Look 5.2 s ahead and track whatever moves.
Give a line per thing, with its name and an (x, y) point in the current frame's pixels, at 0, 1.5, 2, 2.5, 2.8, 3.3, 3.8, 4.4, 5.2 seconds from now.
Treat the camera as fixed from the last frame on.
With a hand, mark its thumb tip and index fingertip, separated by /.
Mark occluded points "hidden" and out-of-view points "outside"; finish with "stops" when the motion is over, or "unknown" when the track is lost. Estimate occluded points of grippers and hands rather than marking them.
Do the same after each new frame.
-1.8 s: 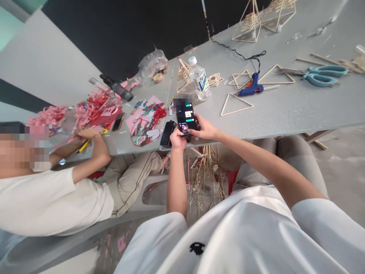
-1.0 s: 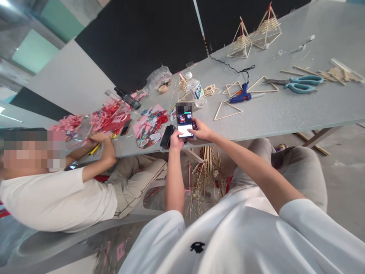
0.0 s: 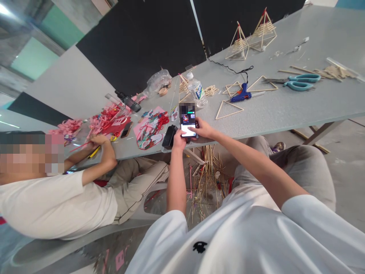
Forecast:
left hand: (185, 132)/(188, 126) (179, 128)/(187, 123) (181, 128)/(186, 123) (181, 128)/(187, 123) (179, 127)/(188, 123) (178, 126)/(187, 122) (178, 127)/(187, 123) (182, 131)/(187, 124) (182, 132)/(185, 125)

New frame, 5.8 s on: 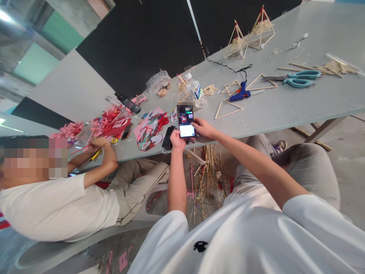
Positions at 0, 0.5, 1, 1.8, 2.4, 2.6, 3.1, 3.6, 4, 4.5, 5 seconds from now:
right hand: (191, 123)/(190, 125) (189, 121)/(192, 126) (195, 113)/(194, 126) (195, 113)/(193, 127) (194, 114)/(195, 127) (192, 114)/(194, 127) (195, 113)/(194, 126) (195, 116)/(194, 125) stops

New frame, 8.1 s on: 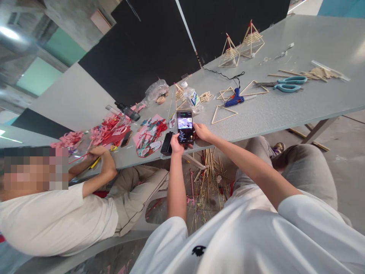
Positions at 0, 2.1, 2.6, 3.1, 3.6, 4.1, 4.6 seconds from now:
right hand: (192, 122)/(192, 132) (228, 152)/(206, 166) (194, 121)/(190, 121) (193, 124)/(194, 131) (195, 124)/(193, 127) stops

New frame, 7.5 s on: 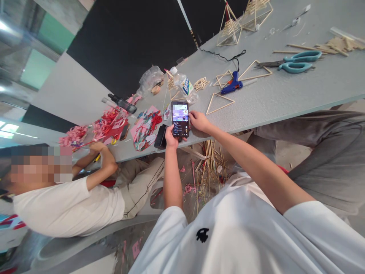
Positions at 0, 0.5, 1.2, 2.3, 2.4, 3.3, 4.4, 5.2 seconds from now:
left hand: (172, 123)/(180, 124) (172, 124)/(180, 125) (172, 124)/(179, 125) (178, 133)/(178, 124) (177, 133)/(178, 123) (177, 130)/(181, 120) (175, 129)/(181, 119) (180, 130)/(182, 120)

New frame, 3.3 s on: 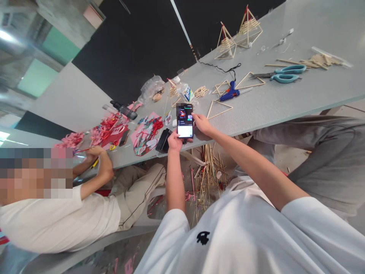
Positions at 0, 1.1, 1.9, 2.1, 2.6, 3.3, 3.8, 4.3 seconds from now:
left hand: (178, 134)/(183, 125) (177, 133)/(182, 124) (182, 134)/(184, 124) (181, 132)/(183, 123) (178, 131)/(182, 123) (178, 131)/(182, 123) (176, 129)/(182, 123) (174, 126)/(181, 122)
right hand: (191, 112)/(191, 123) (189, 115)/(189, 122) (190, 117)/(189, 122) (189, 118)/(188, 123) (186, 132)/(184, 120) (186, 133)/(184, 121) (186, 130)/(184, 120) (186, 129)/(182, 121)

